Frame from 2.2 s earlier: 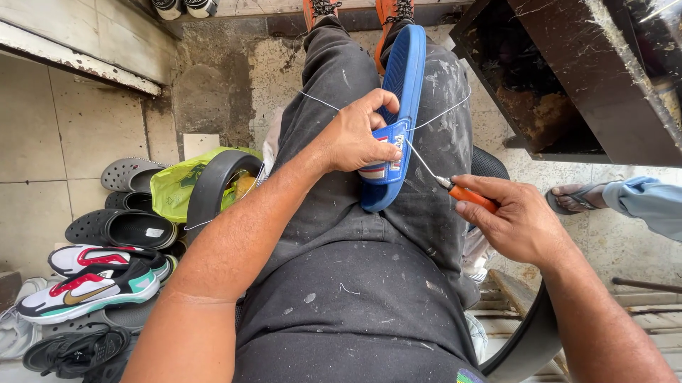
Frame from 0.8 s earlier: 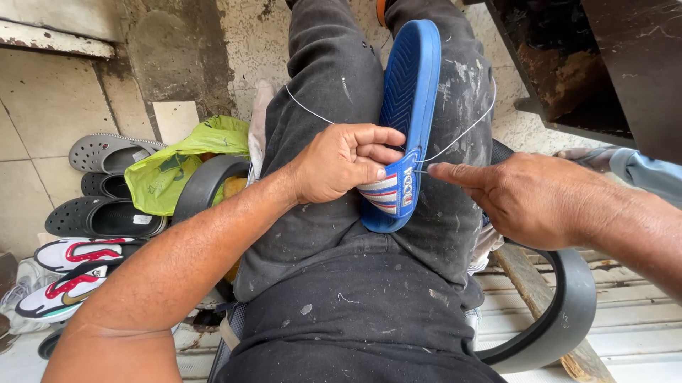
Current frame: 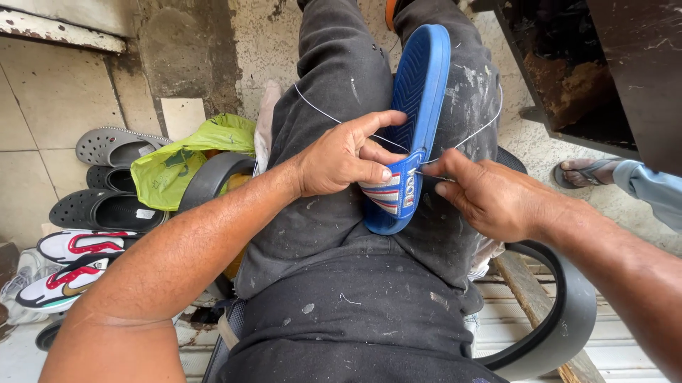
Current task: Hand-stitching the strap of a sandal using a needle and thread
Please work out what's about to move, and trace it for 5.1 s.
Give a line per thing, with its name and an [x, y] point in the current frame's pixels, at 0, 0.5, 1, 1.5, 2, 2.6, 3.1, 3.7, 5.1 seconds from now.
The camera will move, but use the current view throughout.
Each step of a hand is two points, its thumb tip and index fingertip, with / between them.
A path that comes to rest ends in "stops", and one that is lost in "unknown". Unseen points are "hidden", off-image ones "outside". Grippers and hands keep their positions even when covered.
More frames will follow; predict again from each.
blue slide sandal with striped strap: [410, 130] [437, 131] [441, 139] [442, 147] [445, 154] [428, 140] [429, 141] [426, 152] [415, 158]
orange-handled stitching awl: hidden hidden hidden hidden [579, 233] [425, 282] stops
white thread: [392, 143] [409, 155] [413, 196] [487, 145] [485, 185] [485, 170] [490, 161] [488, 163] [475, 140]
left hand: [395, 179]/[408, 119] [375, 153]/[374, 139] [441, 166]/[435, 168] [460, 210]/[439, 186] [450, 196]/[427, 178] [437, 172]/[424, 154] [439, 173]/[428, 157] [466, 175]/[460, 177] [395, 178]/[389, 117]
right hand: [442, 188]/[429, 173] [464, 178]/[472, 178] [465, 180]/[472, 179] [463, 183]/[468, 180] [481, 191]/[522, 200] [475, 211]/[511, 194] [481, 169]/[519, 157] [470, 172]/[511, 157] [530, 193]/[523, 189]

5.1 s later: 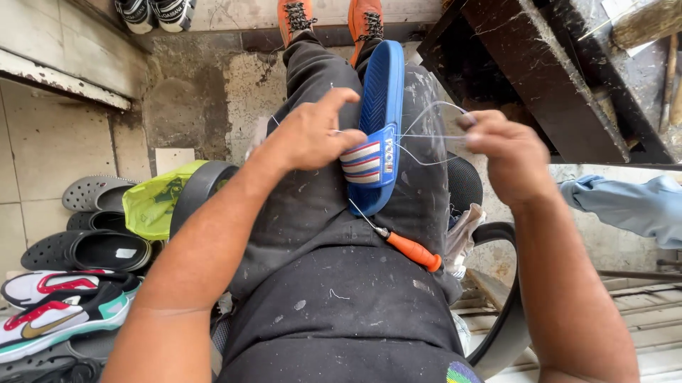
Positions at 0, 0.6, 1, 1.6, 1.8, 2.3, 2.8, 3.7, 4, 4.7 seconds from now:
orange-handled stitching awl: [400, 243] [400, 243] [400, 243] [400, 243] [396, 243] [472, 217] [459, 196] hidden hidden hidden
white thread: [426, 136] [285, 127] [266, 151] [410, 190] stops
left hand: [363, 141]/[355, 100] [150, 91]/[141, 76] [107, 116]/[99, 117] [132, 133]/[83, 111] [308, 151]/[299, 121] [389, 164]/[379, 133] [390, 163]/[382, 134] [373, 155]/[384, 127] [371, 156]/[389, 131] [375, 158]/[388, 139]
right hand: [465, 145]/[460, 143] [415, 152]/[449, 103] [374, 164]/[410, 150] [398, 215]/[413, 191] [394, 257]/[403, 240] [476, 234]/[467, 208] [457, 205]/[449, 185] [441, 168]/[419, 149] [455, 160]/[413, 149] [437, 183]/[399, 163]

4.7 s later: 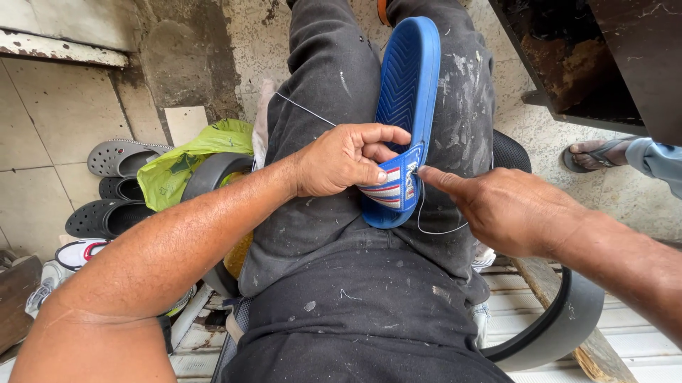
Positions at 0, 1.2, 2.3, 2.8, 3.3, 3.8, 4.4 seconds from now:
blue slide sandal with striped strap: [403, 123] [416, 143] [408, 131] [413, 138] [410, 149] [404, 137] [402, 129]
orange-handled stitching awl: hidden hidden hidden hidden [529, 193] [485, 219] [412, 259]
white thread: [420, 213] [420, 213] [393, 192] [432, 201] [430, 209] [464, 166] [456, 154]
left hand: [390, 176]/[409, 140] [432, 162]/[429, 129] [379, 132]/[379, 146] [450, 189]/[411, 169] [445, 171]/[396, 176] [432, 150]/[401, 150] [425, 144]/[410, 145]
right hand: [466, 203]/[422, 168] [443, 165]/[447, 156] [444, 165]/[449, 159] [445, 162]/[448, 160] [445, 178]/[464, 172] [452, 248]/[472, 214] [489, 161]/[520, 153]

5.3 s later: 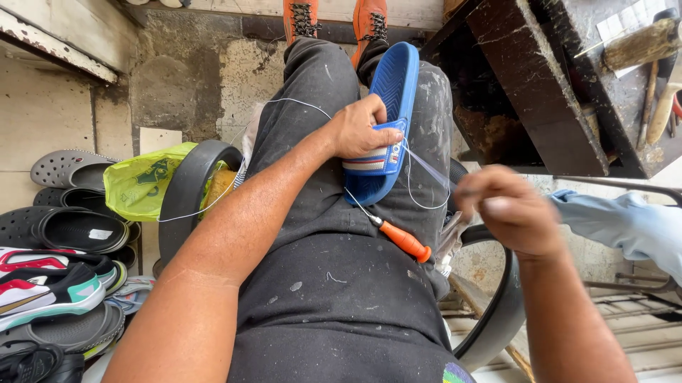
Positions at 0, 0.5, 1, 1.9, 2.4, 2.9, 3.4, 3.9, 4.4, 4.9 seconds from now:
orange-handled stitching awl: [392, 231] [392, 231] [392, 231] [392, 231] [392, 231] [419, 245] [455, 196] [454, 194] [466, 157] [464, 171]
white thread: [428, 170] [416, 167] [442, 139] [263, 121] [258, 88] [428, 144] stops
left hand: [400, 134]/[389, 125] [403, 135]/[378, 139] [351, 128]/[342, 114] [153, 69]/[142, 60] [163, 92]/[129, 62] [390, 154]/[383, 119] [385, 152]/[377, 130] [389, 153]/[380, 132] [388, 156]/[384, 137] [378, 153]/[387, 135]
right hand: [484, 203]/[461, 187] [421, 186]/[449, 121] [510, 155]/[528, 137] [380, 159]/[415, 146] [397, 188]/[426, 155] [434, 267]/[424, 245] [455, 213]/[456, 192] [455, 209]/[452, 187] [473, 160]/[449, 152] [437, 163]/[413, 143]

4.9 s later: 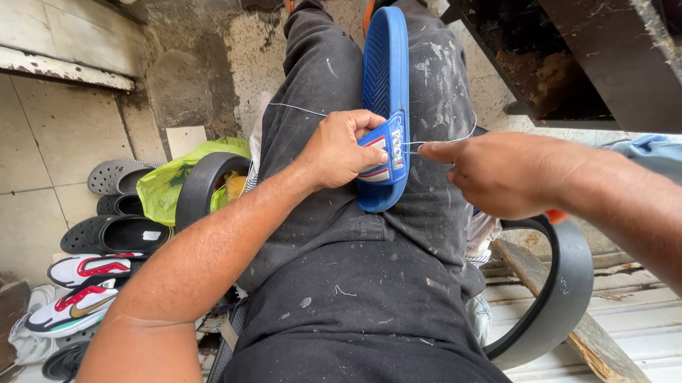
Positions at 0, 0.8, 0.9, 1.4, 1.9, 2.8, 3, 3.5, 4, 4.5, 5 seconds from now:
blue slide sandal with striped strap: [385, 111] [387, 107] [387, 108] [385, 115] [405, 118] [394, 127] [400, 128] [397, 127] [397, 128] [396, 125] [400, 115]
orange-handled stitching awl: [485, 183] hidden hidden hidden [494, 161] [483, 158] [485, 160] [480, 162] [480, 165] [593, 155] [413, 228]
white thread: [442, 141] [442, 141] [442, 141] [442, 141] [442, 141] [361, 104] [371, 121] [305, 115] [299, 113] [471, 143] [456, 124]
left hand: [383, 160]/[392, 136] [388, 164]/[399, 142] [386, 163]/[398, 143] [388, 159]/[396, 131] [404, 158]/[408, 114] [303, 63]/[313, 79] [388, 85]/[386, 99] [431, 137]/[385, 144] [413, 147]/[381, 151] [420, 139]/[388, 144] [416, 137]/[394, 135]
right hand: [450, 175]/[422, 146] [461, 175]/[407, 155] [455, 178]/[405, 155] [414, 171]/[409, 156] [430, 157]/[432, 148] [428, 153]/[427, 145] [431, 153]/[432, 146] [430, 149]/[431, 144] [428, 153]/[430, 149] [483, 156]/[529, 162] [420, 192]/[436, 167]

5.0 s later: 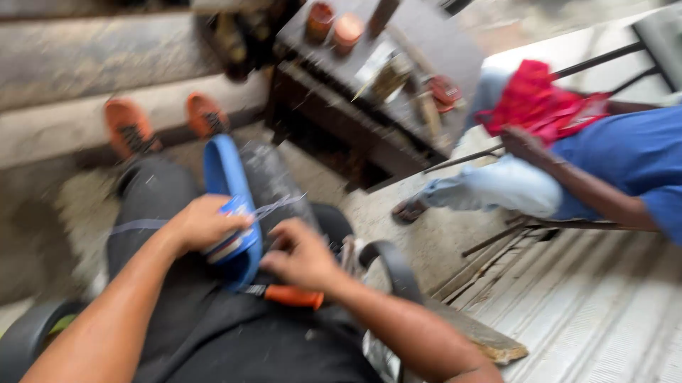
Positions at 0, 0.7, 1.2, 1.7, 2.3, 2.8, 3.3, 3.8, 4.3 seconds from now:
blue slide sandal with striped strap: [232, 211] [230, 209] [231, 209] [223, 211] [218, 215] [221, 211] stops
orange-handled stitching awl: [279, 293] [279, 293] [279, 293] [279, 293] [279, 293] [279, 293] [279, 293] [274, 303] [322, 267]
white thread: [277, 205] [268, 210] [266, 218] [275, 231] [277, 210] [103, 246] [90, 271] [274, 225] [274, 225]
left hand: [251, 223]/[234, 228] [249, 209]/[238, 222] [248, 210]/[238, 223] [248, 213]/[222, 233] [170, 237]/[167, 233] outside outside [201, 242]/[174, 200] [239, 251]/[218, 220]
right hand: [266, 262]/[272, 238] [273, 204]/[289, 192] [289, 210]/[292, 201] [305, 252]/[302, 254] [330, 189]/[321, 190] [229, 246]/[252, 208] [235, 247]/[262, 226] [288, 319]/[291, 300] [335, 281]/[318, 259]

